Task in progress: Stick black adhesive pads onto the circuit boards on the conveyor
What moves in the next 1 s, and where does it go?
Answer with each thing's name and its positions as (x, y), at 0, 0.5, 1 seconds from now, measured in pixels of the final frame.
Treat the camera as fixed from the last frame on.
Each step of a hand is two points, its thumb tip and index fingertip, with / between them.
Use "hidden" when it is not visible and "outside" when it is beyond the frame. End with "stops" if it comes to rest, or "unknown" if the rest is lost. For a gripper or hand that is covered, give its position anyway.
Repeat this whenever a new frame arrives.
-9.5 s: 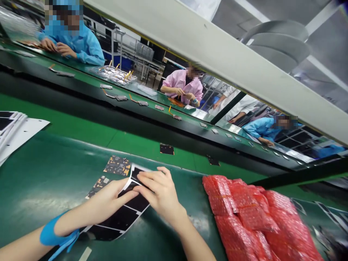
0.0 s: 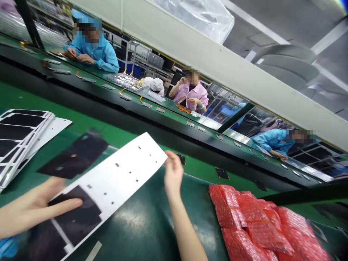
white sheet of black adhesive pads: (101, 196) (103, 218) (106, 250)
black and orange circuit board: (136, 190) (143, 191) (141, 200)
right hand: (165, 160)/(158, 152) (151, 193)/(146, 183) (151, 208)/(151, 209)

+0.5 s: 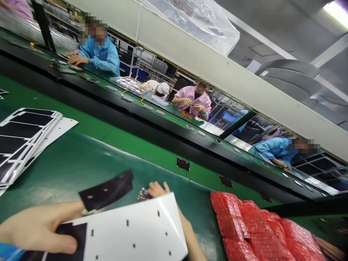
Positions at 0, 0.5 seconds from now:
white sheet of black adhesive pads: (106, 220) (108, 252)
black and orange circuit board: (145, 194) (144, 203)
right hand: (153, 197)/(148, 186) (154, 212)/(155, 213)

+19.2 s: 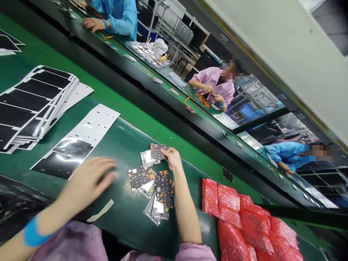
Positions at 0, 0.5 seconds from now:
black and orange circuit board: (140, 178) (132, 165)
left hand: (125, 179)/(127, 169) (123, 169)/(133, 165)

